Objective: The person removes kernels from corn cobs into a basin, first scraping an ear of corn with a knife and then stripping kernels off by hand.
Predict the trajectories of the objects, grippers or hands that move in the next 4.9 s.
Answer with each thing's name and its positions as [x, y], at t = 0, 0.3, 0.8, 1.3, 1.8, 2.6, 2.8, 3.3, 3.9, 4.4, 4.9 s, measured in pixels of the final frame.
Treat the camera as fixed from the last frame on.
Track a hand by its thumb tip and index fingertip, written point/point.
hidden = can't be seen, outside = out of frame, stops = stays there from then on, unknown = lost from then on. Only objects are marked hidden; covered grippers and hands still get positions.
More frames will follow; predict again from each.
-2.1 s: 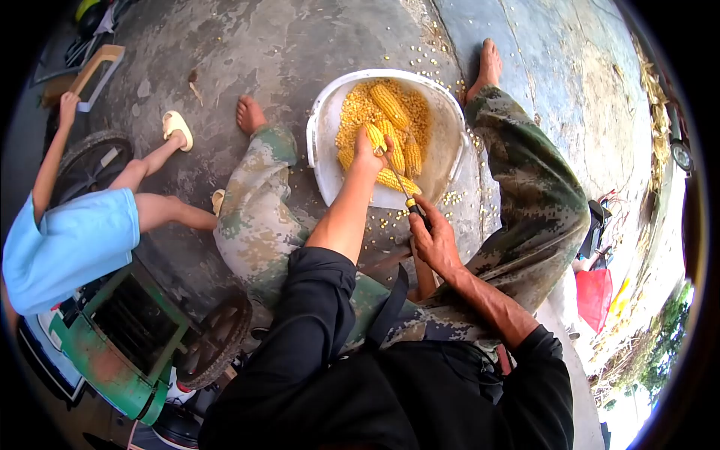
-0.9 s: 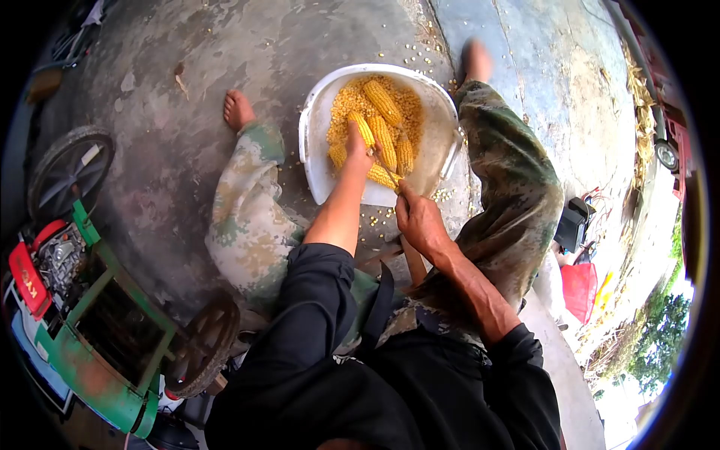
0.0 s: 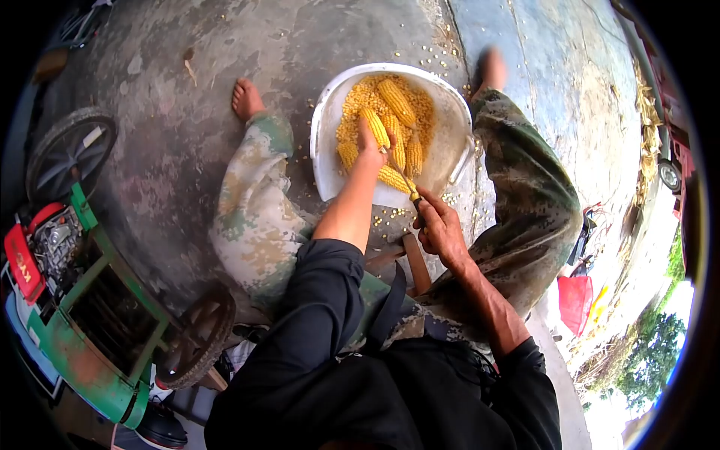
yellow ear of corn: [376, 128] [376, 127] [377, 128] [378, 123] [376, 125] [371, 124] [371, 121] [374, 122] [372, 126] [388, 131] [414, 165]
knife with black and yellow handle: [412, 191] [413, 188] [410, 188] [404, 180] [402, 164] [389, 152] [387, 152] [383, 128] [387, 116] [429, 140] [430, 140]
left hand: [360, 117]/[383, 123] [359, 116]/[383, 123] [358, 117]/[383, 125] [362, 113]/[384, 122] [359, 114]/[379, 122] [356, 111]/[373, 121] [357, 111]/[374, 118] [359, 109]/[378, 115] [357, 114]/[378, 116] [373, 111]/[398, 126] [433, 130]/[441, 153]
right hand: [425, 204]/[418, 192] [424, 201]/[420, 189] [420, 199]/[415, 188] [410, 192]/[407, 179] [408, 170]/[404, 160] [394, 158]/[392, 153] [393, 161]/[393, 146] [388, 129]/[387, 125] [392, 116]/[390, 113] [436, 124]/[445, 113] [447, 112]/[424, 124]

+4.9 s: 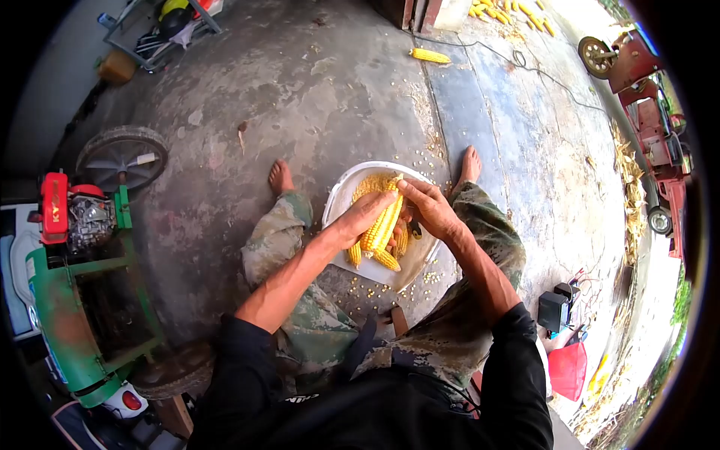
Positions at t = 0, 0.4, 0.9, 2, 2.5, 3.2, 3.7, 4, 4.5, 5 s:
yellow ear of corn: [385, 216] [386, 192] [387, 193] [387, 195] [386, 195] [381, 197] [383, 197] [384, 194] [380, 195] [378, 189]
left hand: [394, 191]/[402, 209] [403, 175]/[407, 179] [408, 178]/[407, 174] [410, 187]/[397, 170] [402, 180]/[406, 173] [407, 188]/[392, 170] [402, 184]/[398, 170] [404, 182]/[395, 167] [403, 182]/[398, 172] [387, 155]/[393, 167]
right hand: [405, 182]/[393, 193] [411, 164]/[394, 162] [408, 166]/[395, 161] [409, 175]/[393, 162] [407, 168]/[394, 163] [402, 166]/[389, 164] [402, 173]/[389, 165] [405, 168]/[392, 158] [405, 170]/[391, 163] [411, 170]/[403, 169]

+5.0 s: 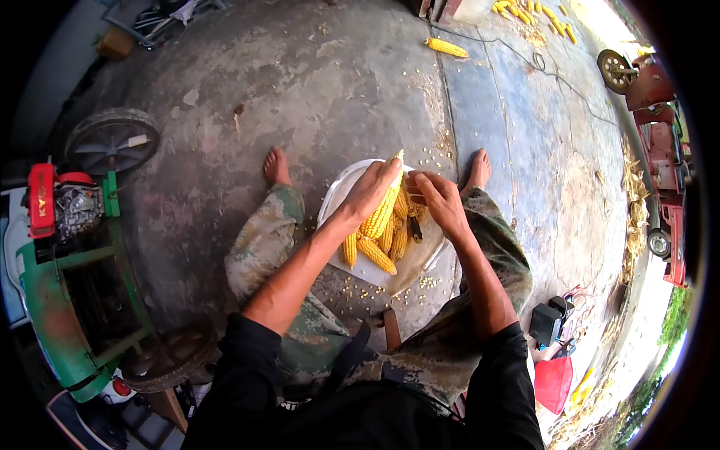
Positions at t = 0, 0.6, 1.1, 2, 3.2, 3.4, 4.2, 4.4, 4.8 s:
left hand: [398, 162]/[402, 173] [395, 156]/[409, 173] [411, 174]/[412, 176] [394, 150]/[407, 170] [391, 156]/[391, 170] [388, 154]/[389, 167] [393, 156]/[389, 171] [387, 149]/[386, 166] [407, 158]/[396, 170]
right hand: [422, 179]/[412, 175] [421, 170]/[401, 174] [421, 171]/[401, 178] [400, 185]/[397, 181] [396, 187]/[386, 197] [398, 187]/[387, 188] [397, 188]/[387, 200] [402, 187]/[383, 196] [401, 185]/[378, 198]

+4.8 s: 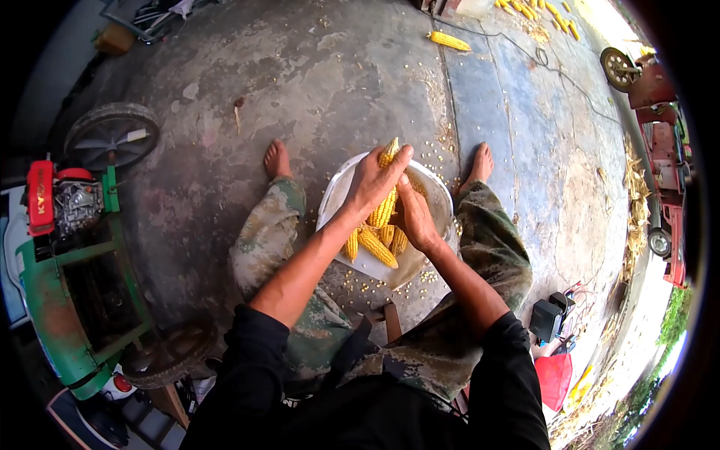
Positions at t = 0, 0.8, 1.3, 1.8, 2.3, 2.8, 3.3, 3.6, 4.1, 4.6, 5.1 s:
yellow ear of corn: [385, 189] [375, 181] [379, 182] [371, 176] [372, 178] [376, 180] [378, 191] [384, 188] [383, 187] [387, 189] [389, 192]
left hand: [410, 150]/[399, 163] [375, 131]/[379, 154] [384, 134]/[383, 155] [360, 127]/[368, 148] [354, 133]/[366, 154] [364, 137]/[373, 155] [371, 145]/[375, 162] [379, 144]/[380, 161] [383, 148]/[381, 158] [386, 144]/[387, 154] [396, 149]/[398, 163]
right hand: [404, 178]/[381, 191] [391, 185]/[373, 190] [400, 177]/[378, 178] [396, 187]/[371, 190] [400, 183]/[381, 201] [403, 176]/[388, 198] [401, 183]/[391, 201] [407, 180]/[393, 205] [408, 181]/[397, 197] stops

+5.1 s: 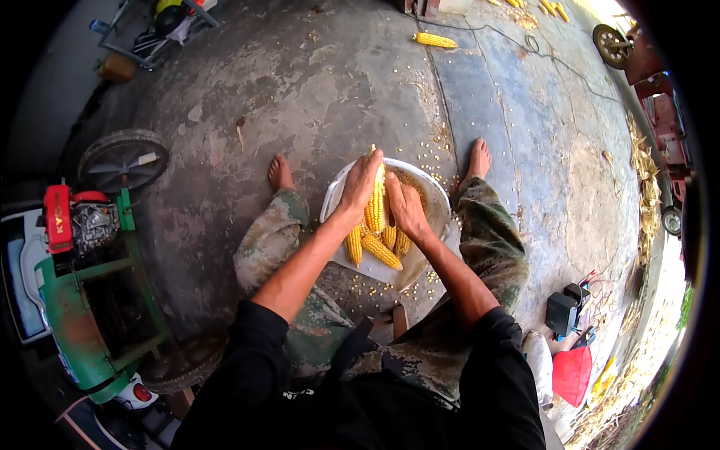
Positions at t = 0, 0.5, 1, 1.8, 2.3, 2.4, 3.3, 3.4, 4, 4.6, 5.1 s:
left hand: [376, 153]/[382, 165] [370, 152]/[380, 163] [374, 153]/[382, 166] [373, 151]/[370, 160] [372, 154]/[374, 166] [373, 158]/[374, 167] [363, 152]/[368, 166] [362, 151]/[366, 166] [351, 146]/[363, 163] stops
right hand: [392, 174]/[387, 194] [390, 176]/[381, 175] [389, 179]/[383, 181] [399, 173]/[391, 173] [386, 183]/[384, 182] [382, 186]/[381, 180] [389, 185]/[371, 188] [379, 188]/[369, 189] [397, 179]/[373, 189] [380, 187]/[369, 183] [393, 181]/[371, 184]

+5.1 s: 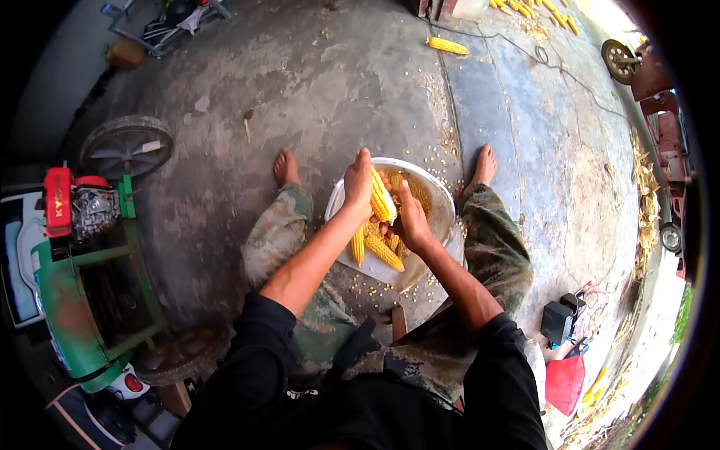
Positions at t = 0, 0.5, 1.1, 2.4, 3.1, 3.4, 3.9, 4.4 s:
yellow ear of corn: [379, 192] [379, 198] [386, 207] [394, 202] [395, 201] [394, 198] [393, 191] [384, 200]
left hand: [364, 148]/[374, 166] [371, 151]/[378, 170] [379, 160]/[387, 177] [392, 158]/[397, 174] [410, 180]/[404, 177] [398, 157]/[398, 170] [393, 161]/[395, 166] [393, 176]/[386, 174]
right hand: [404, 182]/[381, 184] [391, 187]/[385, 188] [397, 181]/[393, 186] [417, 182]/[407, 184] [421, 190]/[419, 182] [419, 185]/[412, 188] [405, 186]/[397, 188] [398, 193]/[388, 214]

